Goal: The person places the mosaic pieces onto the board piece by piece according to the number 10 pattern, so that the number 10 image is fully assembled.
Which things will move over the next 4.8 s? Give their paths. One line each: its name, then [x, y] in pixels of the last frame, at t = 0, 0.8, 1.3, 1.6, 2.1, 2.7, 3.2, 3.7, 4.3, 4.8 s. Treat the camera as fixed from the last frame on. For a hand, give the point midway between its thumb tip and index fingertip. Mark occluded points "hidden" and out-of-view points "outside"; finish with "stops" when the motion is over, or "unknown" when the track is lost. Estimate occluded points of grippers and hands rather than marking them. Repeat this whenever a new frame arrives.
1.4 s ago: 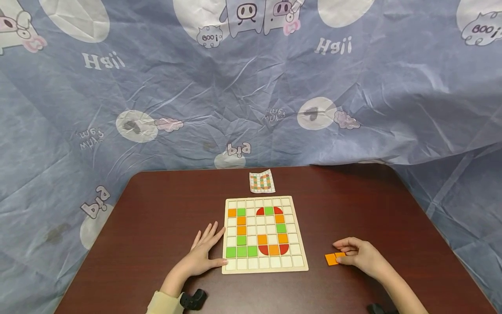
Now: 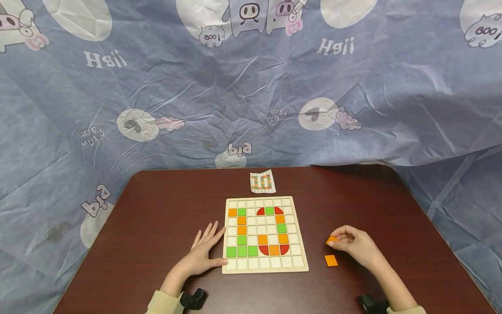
orange square mosaic tile: [332, 240] [277, 221] [265, 225] [263, 225] [261, 230] stops
right hand: [335, 241] [283, 220] [269, 222] [268, 223] [267, 228] [275, 217] [305, 221] [328, 243] [332, 260] [332, 264]

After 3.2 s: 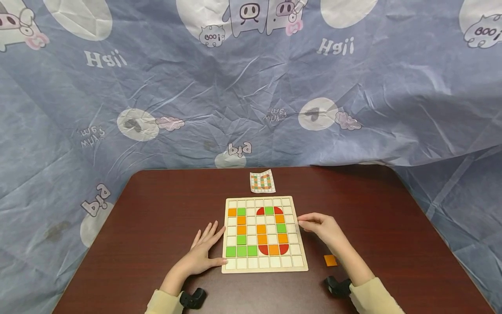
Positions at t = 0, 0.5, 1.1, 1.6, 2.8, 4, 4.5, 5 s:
orange square mosaic tile: [330, 260] [330, 260] [330, 259] [333, 260] [273, 213] [260, 218] stops
right hand: [304, 221] [327, 243] [332, 260] [331, 263] [278, 214] [266, 218] [268, 215] [294, 204]

